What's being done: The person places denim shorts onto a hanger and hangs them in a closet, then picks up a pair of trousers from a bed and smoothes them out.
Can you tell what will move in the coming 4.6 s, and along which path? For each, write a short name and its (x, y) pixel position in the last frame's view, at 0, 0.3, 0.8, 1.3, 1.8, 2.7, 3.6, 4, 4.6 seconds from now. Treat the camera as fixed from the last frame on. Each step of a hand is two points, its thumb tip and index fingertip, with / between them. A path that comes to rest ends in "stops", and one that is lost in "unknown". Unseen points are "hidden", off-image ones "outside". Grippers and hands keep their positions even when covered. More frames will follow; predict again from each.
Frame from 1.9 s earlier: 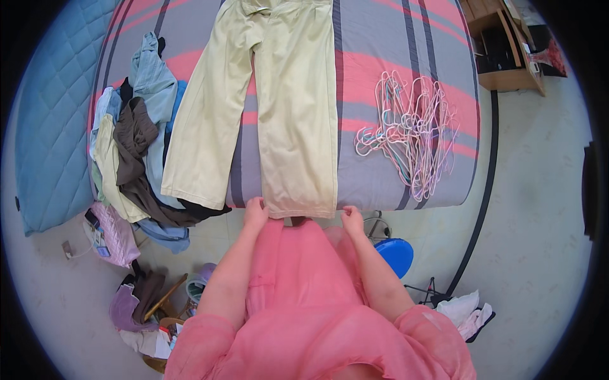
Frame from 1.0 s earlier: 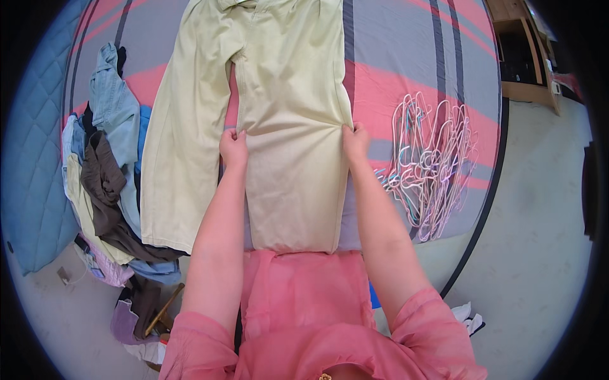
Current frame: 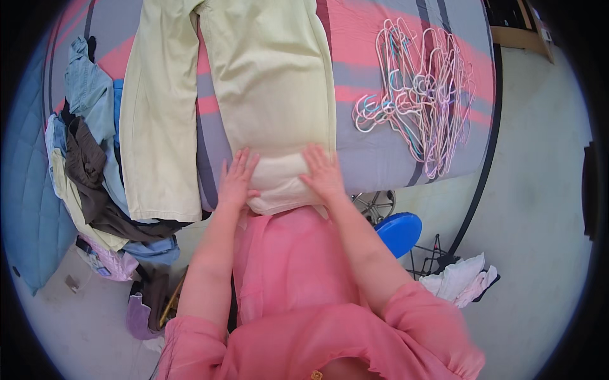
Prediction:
left hand: (259, 195)/(259, 157) (249, 194)/(228, 167) (259, 203)/(251, 199) (255, 192)/(248, 173) (267, 193)/(253, 150) (255, 195)/(254, 167) (254, 200)/(246, 192) (249, 205)/(247, 204) (250, 207)/(252, 215)
right hand: (302, 178)/(302, 153) (353, 183)/(364, 172) (332, 190)/(336, 193) (327, 179)/(326, 168) (308, 95)/(311, 69) (289, 185)/(272, 170) (336, 185)/(340, 180) (339, 194)/(339, 194) (340, 195)/(335, 195)

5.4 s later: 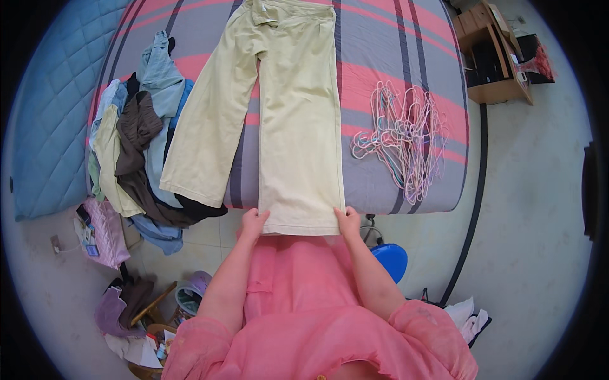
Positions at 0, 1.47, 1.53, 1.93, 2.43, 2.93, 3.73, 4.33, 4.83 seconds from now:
pale yellow-green trousers: (274, 78) (274, 72) (277, 73) (234, 80) (244, 97) (240, 105) (238, 107) (239, 107) (236, 102)
left hand: (267, 211)/(260, 219) (173, 179)/(164, 175) (175, 178)/(165, 173) (169, 174)/(179, 169) (170, 202)/(172, 204) (187, 219)/(187, 209) (179, 221)/(176, 220) (170, 208)/(165, 206) (154, 205)/(150, 205)
right hand: (335, 209)/(339, 215) (270, 202)/(270, 201) (259, 201)/(260, 199) (224, 186)/(225, 186) (223, 215)/(229, 215) (223, 221)/(226, 219) (237, 227)/(241, 228) (233, 233)/(234, 233) (221, 237)/(227, 238)

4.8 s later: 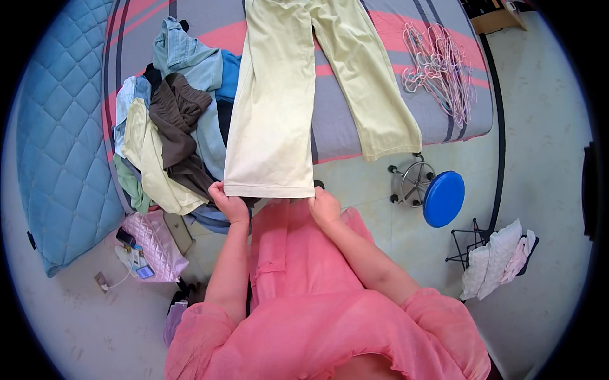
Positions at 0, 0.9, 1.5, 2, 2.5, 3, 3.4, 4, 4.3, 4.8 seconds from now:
left hand: (229, 182)/(223, 183) (234, 185)/(229, 187) (238, 188)/(235, 188) (238, 191)/(235, 191) (249, 145)/(244, 142) (257, 128)/(241, 126) (244, 133)/(241, 135) (251, 152)/(250, 151) (256, 162)/(256, 158) (257, 157)/(256, 143)
right hand: (311, 194)/(317, 195) (317, 196)/(322, 196) (325, 191)/(326, 195) (322, 197)/(323, 199) (331, 188)/(330, 188) (308, 142)/(309, 141) (313, 143)/(313, 144) (317, 172)/(315, 175) (326, 163)/(318, 166) (341, 160)/(330, 159)

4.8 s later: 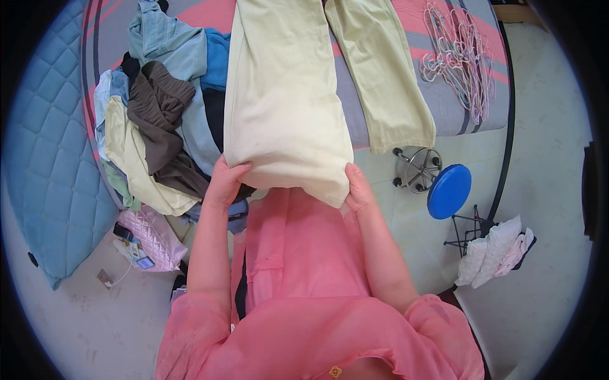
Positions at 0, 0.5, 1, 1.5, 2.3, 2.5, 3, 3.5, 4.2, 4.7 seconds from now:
pale yellow-green trousers: (309, 36) (312, 36) (307, 32) (308, 37) (304, 34) (304, 33) (303, 23) (306, 12) (309, 27) (320, 20)
left hand: (250, 163)/(248, 144) (250, 163)/(248, 141) (245, 163)/(247, 159) (238, 160)/(251, 159) (208, 149)/(215, 148) (207, 148)/(213, 147) (211, 162)/(209, 160) (313, 144)/(308, 140) (345, 143)/(336, 147) (335, 72)/(330, 74)
right hand: (347, 162)/(335, 159) (351, 164)/(337, 161) (332, 180)/(329, 178) (304, 156)/(295, 158) (328, 151)/(310, 152) (331, 149)/(309, 150) (332, 154)/(321, 156) (414, 146)/(419, 139) (412, 156)/(414, 156) (388, 19)/(389, 22)

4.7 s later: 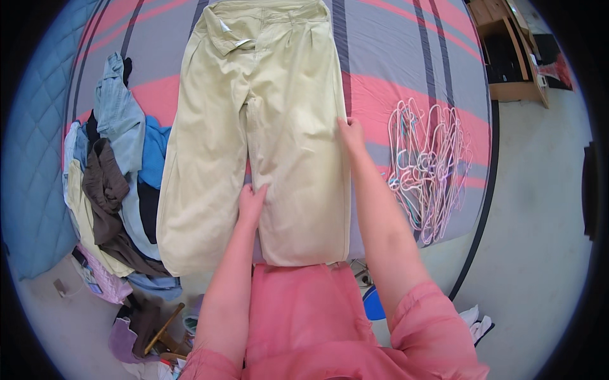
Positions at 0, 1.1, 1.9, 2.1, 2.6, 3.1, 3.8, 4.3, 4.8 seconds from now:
pale yellow-green trousers: (265, 119) (261, 119) (267, 126) (266, 127) (266, 122) (269, 132) (271, 128) (240, 125) (258, 144)
left hand: (265, 185)/(262, 185) (293, 187)/(287, 163) (291, 223)/(289, 202) (287, 250)/(288, 224) (279, 250)/(264, 235) (279, 290)/(281, 284) (285, 305)/(287, 302) (170, 244)/(163, 240) (179, 271)/(177, 270)
right hand: (346, 119)/(349, 122) (303, 190)/(300, 168) (326, 234)/(334, 218) (304, 240)/(306, 221) (345, 241)/(352, 237) (347, 277)/(344, 273) (374, 288)/(373, 285) (274, 245)/(274, 237) (238, 273)/(240, 265)

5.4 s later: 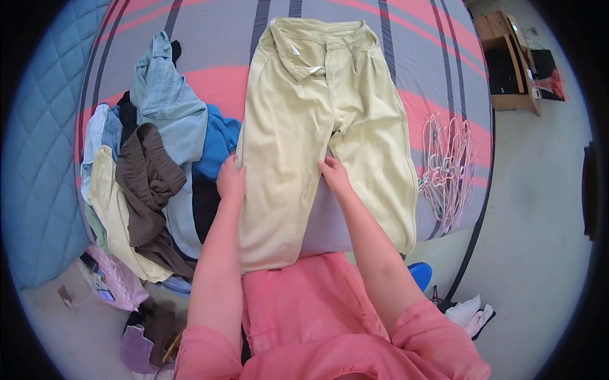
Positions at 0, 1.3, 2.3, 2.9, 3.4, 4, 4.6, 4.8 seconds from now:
pale yellow-green trousers: (316, 147) (315, 146) (322, 141) (309, 152) (313, 177) (320, 175) (357, 275) (369, 313)
left hand: (238, 167)/(234, 162) (221, 148)/(218, 149) (232, 258)/(220, 238) (213, 265)/(205, 266) (244, 203)/(240, 194) (299, 137)/(296, 136) (428, 262)/(439, 242) (437, 308)/(450, 293)
right hand: (320, 163)/(321, 164) (324, 161)/(329, 157) (337, 200)/(348, 182) (362, 230)/(360, 217) (365, 182)/(362, 175) (362, 219)/(361, 213) (377, 231)/(387, 203) (399, 263)/(395, 252)

